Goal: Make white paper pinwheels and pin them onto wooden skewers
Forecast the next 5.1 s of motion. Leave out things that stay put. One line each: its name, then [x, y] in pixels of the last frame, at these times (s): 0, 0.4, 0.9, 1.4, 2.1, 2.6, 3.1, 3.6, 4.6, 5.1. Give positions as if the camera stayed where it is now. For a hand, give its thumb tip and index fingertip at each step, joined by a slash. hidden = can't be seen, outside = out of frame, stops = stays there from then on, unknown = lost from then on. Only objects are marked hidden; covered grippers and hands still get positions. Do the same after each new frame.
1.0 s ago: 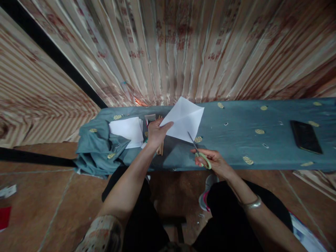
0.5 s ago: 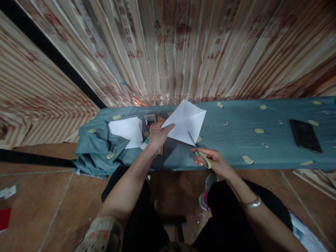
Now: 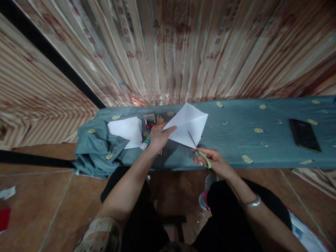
creased white paper square: [187, 124] [186, 124] [188, 126] [188, 126] [189, 127] [189, 127] [189, 127] [188, 127] [188, 141] [193, 142]
green-handled scissors: [198, 152] [198, 151] [199, 151] [199, 151] [200, 152] [199, 151] [199, 151] [199, 151] [234, 138] [218, 139]
left hand: [176, 127]/[175, 127] [176, 127]/[174, 128] [179, 130]/[177, 129] [178, 130]/[177, 129] [180, 131]/[178, 130] [180, 131]/[178, 130] [179, 131]/[177, 130] [179, 131]/[177, 130] [178, 140]/[175, 138] [181, 135]/[176, 126]
right hand: [195, 158]/[189, 153] [195, 158]/[191, 152] [196, 157]/[195, 153] [196, 157]/[196, 155] [197, 156]/[194, 156] [196, 155]/[195, 159] [196, 156]/[194, 158] [196, 156]/[193, 157] [220, 147]/[221, 137] [207, 146]/[210, 139]

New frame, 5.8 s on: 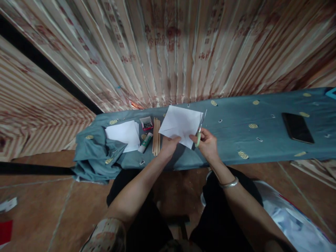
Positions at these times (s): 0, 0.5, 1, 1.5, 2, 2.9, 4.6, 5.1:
creased white paper square: [182, 125] [169, 118] [170, 116] [172, 117] [172, 117] [171, 117] [173, 119] [175, 119]
green-handled scissors: [200, 131] [192, 139] [181, 150] [182, 150] [181, 150] [181, 151] [183, 149] [183, 148]
left hand: [183, 137]/[180, 130] [172, 126]/[166, 122] [172, 125]/[167, 122] [173, 126]/[167, 122] [173, 126]/[167, 122] [173, 126]/[167, 122] [173, 129]/[169, 127] [173, 130]/[169, 127]
right hand: [189, 135]/[193, 132] [185, 141]/[184, 140] [175, 156]/[175, 157] [176, 155]/[176, 157] [175, 155]/[176, 157] [175, 156]/[176, 156] [175, 155]/[177, 154] [175, 154]/[177, 154]

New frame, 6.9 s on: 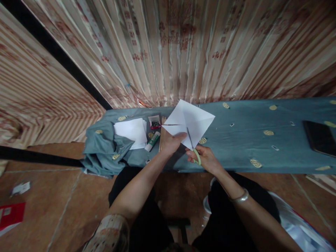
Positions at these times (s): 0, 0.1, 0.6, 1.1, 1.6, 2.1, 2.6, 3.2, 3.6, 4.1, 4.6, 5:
creased white paper square: [188, 122] [188, 123] [189, 124] [187, 123] [180, 122] [198, 146] [206, 127] [195, 129] [180, 114] [185, 116] stops
green-handled scissors: [194, 148] [194, 148] [193, 148] [193, 149] [216, 144] [225, 137] [234, 134] [222, 135] [204, 151] [201, 152] stops
left hand: [186, 134]/[182, 130] [186, 134]/[182, 130] [187, 134]/[183, 130] [185, 133]/[181, 130] [179, 133]/[174, 125] [187, 152]/[187, 150] [189, 135]/[190, 135] [185, 130]/[184, 130] [171, 118]/[172, 116] [175, 118]/[176, 117] stops
right hand: [185, 153]/[187, 155] [185, 153]/[186, 155] [185, 153]/[187, 155] [185, 154]/[186, 155] [207, 147]/[206, 148] [214, 138]/[213, 138] [218, 133]/[222, 132] [207, 135]/[210, 133] [200, 152]/[194, 152] [196, 155]/[192, 156] stops

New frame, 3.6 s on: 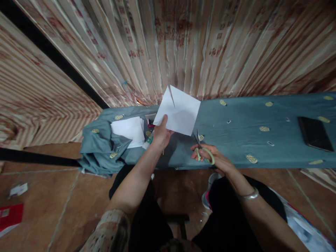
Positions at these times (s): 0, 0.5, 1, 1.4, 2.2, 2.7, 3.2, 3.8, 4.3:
creased white paper square: [177, 111] [182, 114] [182, 115] [182, 115] [184, 117] [183, 117] [186, 119] stops
left hand: [168, 116]/[169, 114] [172, 116]/[172, 115] [173, 117]/[173, 116] [172, 116]/[172, 116] [174, 118]/[173, 117] [174, 118]/[173, 117] [176, 120]/[176, 120] stops
right hand: [197, 149]/[192, 150] [193, 152]/[189, 153] [192, 152]/[189, 153] [191, 154]/[190, 154] [191, 152]/[190, 153] [190, 154]/[190, 153] [190, 152]/[190, 152] stops

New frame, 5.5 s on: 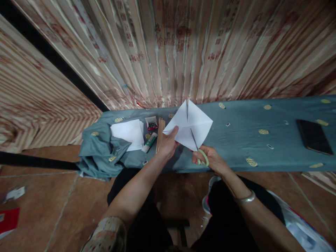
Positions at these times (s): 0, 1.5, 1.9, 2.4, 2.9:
creased white paper square: [188, 125] [182, 126] [194, 146] [197, 139] [190, 136]
green-handled scissors: [198, 149] [226, 140] [222, 140] [221, 138] [210, 137]
left hand: [180, 126]/[178, 124] [172, 125]/[171, 123] [185, 139]/[183, 138] [179, 128]/[188, 130] [194, 142]/[191, 139]
right hand: [191, 153]/[193, 157] [217, 144]/[214, 143] [210, 147]/[211, 141] [206, 146]/[209, 139] [197, 142]/[201, 139]

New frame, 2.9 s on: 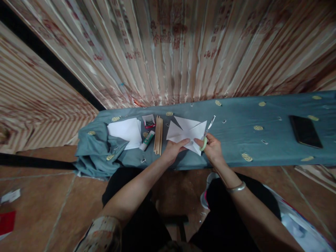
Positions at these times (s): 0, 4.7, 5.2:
creased white paper square: [187, 134] hidden [180, 124]
green-handled scissors: [207, 134] [190, 150] [190, 150]
right hand: [193, 139]/[198, 137] [182, 157]/[185, 157] [182, 156]/[185, 156]

